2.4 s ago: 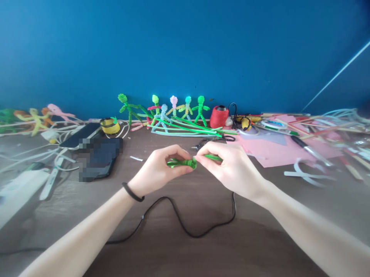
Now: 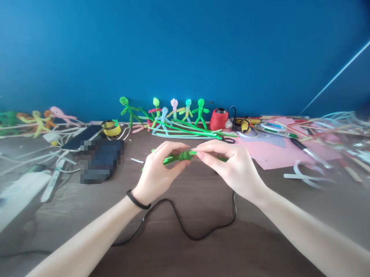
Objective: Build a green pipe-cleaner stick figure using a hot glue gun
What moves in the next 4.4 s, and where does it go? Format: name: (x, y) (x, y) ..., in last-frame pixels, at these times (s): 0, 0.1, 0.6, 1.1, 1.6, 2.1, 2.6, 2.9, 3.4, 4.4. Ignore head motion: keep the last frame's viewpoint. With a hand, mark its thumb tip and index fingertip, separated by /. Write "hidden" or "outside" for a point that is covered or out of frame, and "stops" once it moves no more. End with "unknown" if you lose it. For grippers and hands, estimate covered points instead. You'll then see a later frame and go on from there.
green pipe-cleaner stick figure: (184, 155) (184, 156) (185, 159) (184, 158) (185, 158) (187, 159) (186, 159) (183, 158) (181, 157) (190, 165)
left hand: (187, 161)/(188, 148) (188, 162)/(189, 150) (190, 164)/(189, 155) (186, 163)/(186, 155) (189, 164)/(185, 154) (194, 165)/(185, 155) (190, 157)/(184, 155) (188, 155)/(183, 152) (184, 152)/(184, 149) (195, 169)/(191, 160)
right hand: (200, 155)/(192, 155) (199, 155)/(191, 154) (198, 159)/(189, 158) (196, 164)/(193, 165) (196, 165)/(196, 170) (199, 165)/(197, 172) (197, 164)/(192, 170) (197, 161)/(193, 159) (200, 154)/(197, 156) (197, 163)/(197, 164)

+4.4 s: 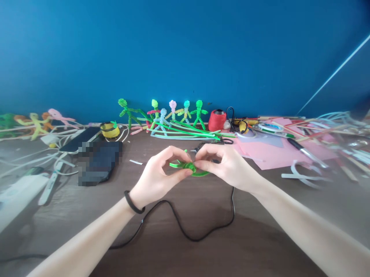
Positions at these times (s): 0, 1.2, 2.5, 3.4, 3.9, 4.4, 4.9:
green pipe-cleaner stick figure: (188, 167) (187, 165) (169, 145) (168, 144) (171, 147) (173, 148) (174, 150)
black hot glue gun: (203, 149) (203, 149) (207, 155) (213, 137) (211, 135) (207, 138) (204, 140)
left hand: (192, 170)/(188, 162) (190, 167)/(189, 161) (170, 145)/(169, 141) (170, 145)/(169, 141) (173, 147)/(171, 143) (176, 149)/(173, 144) (177, 151)/(174, 145)
right hand: (194, 164)/(194, 165) (195, 163)/(193, 165) (210, 167)/(210, 154) (213, 151)/(213, 126) (213, 149)/(213, 123) (211, 153)/(208, 124) (209, 155)/(205, 127)

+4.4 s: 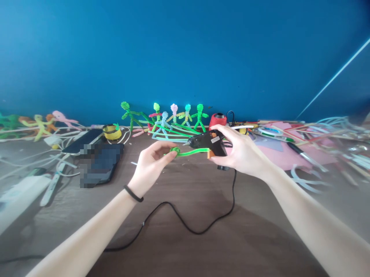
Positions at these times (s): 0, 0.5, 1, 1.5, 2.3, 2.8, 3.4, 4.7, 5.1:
green pipe-cleaner stick figure: (175, 152) (177, 153) (178, 154) (175, 152) (181, 155) (185, 159) (192, 167) stops
black hot glue gun: (209, 142) (205, 144) (204, 145) (206, 145) (210, 157) (215, 161) stops
left hand: (178, 152)/(176, 147) (179, 154)/(177, 148) (181, 155)/(178, 150) (178, 154)/(174, 148) (183, 156)/(180, 152) (188, 160)/(185, 156) (195, 167)/(193, 164) (197, 170)/(194, 168) (198, 169)/(195, 163)
right hand: (212, 157)/(210, 129) (210, 159)/(207, 131) (208, 160)/(205, 131) (209, 159)/(205, 133) (201, 164)/(201, 150) (202, 156)/(201, 157) (203, 156)/(206, 162) (202, 160)/(200, 160) (202, 161)/(199, 163)

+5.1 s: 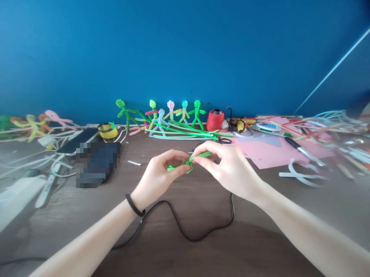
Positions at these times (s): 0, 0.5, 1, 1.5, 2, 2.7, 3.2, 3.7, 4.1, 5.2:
green pipe-cleaner stick figure: (188, 163) (187, 163) (186, 162) (184, 163) (181, 166) stops
left hand: (193, 166)/(190, 160) (191, 164)/(189, 161) (190, 162)/(189, 159) (186, 161)/(186, 159) (185, 160)/(183, 156) (186, 162)/(185, 159) (184, 161)/(185, 156) (184, 160)/(186, 154) (187, 163)/(191, 160) (189, 162)/(189, 161)
right hand: (197, 158)/(194, 160) (196, 161)/(192, 165) (192, 161)/(190, 163) (191, 163)/(190, 163) (191, 165)/(189, 166) (191, 170)/(189, 171) (190, 173)/(186, 174) (196, 159)/(190, 156) (195, 159)/(193, 159) (202, 159)/(189, 162)

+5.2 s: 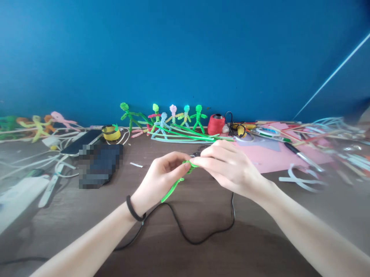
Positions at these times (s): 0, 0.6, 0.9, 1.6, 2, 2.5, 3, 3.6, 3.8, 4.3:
green pipe-cleaner stick figure: (187, 168) (185, 168) (185, 167) (181, 159) (178, 157) (175, 157) stops
black-handled scissors: (224, 144) (224, 144) (224, 144) (224, 144) (222, 143) (225, 125) (222, 119) hidden hidden (201, 163)
long green pipe cleaner with bent end: hidden hidden hidden (193, 132) (193, 132) (195, 119) (187, 149) stops
left hand: (194, 165)/(193, 164) (192, 171)/(195, 168) (193, 170)/(194, 168) (186, 157)/(185, 156) (181, 154)/(181, 154) (178, 151)/(177, 151) (176, 150)/(174, 149) (173, 150)/(174, 149) (174, 150)/(174, 150) (176, 152)/(177, 151)
right hand: (205, 162)/(193, 164) (201, 165)/(194, 168) (200, 165)/(195, 167) (228, 141)/(223, 140) (226, 148)/(220, 144) (226, 147)/(218, 144) (225, 135)/(224, 132) (219, 146)/(206, 134) (220, 150)/(205, 139) (214, 176)/(204, 159)

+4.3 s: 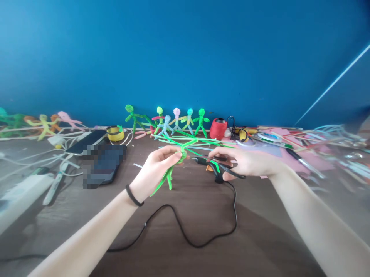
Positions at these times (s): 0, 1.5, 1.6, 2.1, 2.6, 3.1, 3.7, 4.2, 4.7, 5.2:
green pipe-cleaner stick figure: (180, 158) (184, 161) (184, 161) (186, 161) (188, 163) (188, 163) (186, 163) (185, 161) (187, 164) (192, 166)
black-handled scissors: (220, 165) (214, 169) (213, 169) (214, 168) (215, 168) (213, 168) (221, 161) (233, 152) (248, 155) (248, 155)
left hand: (183, 154)/(184, 154) (188, 160)/(183, 152) (189, 160)/(183, 152) (189, 161)/(183, 152) (192, 164)/(186, 155) (191, 164)/(184, 155) (191, 162)/(183, 152) (188, 159)/(181, 151) (192, 160)/(187, 154) (199, 168)/(192, 162)
right hand: (220, 179)/(209, 161) (208, 177)/(196, 166) (209, 177)/(196, 165) (208, 178)/(201, 172) (212, 178)/(210, 176) (211, 178)/(208, 177) (218, 164)/(211, 169) (229, 156)/(226, 148) (219, 148)/(215, 147) (203, 168)/(202, 166)

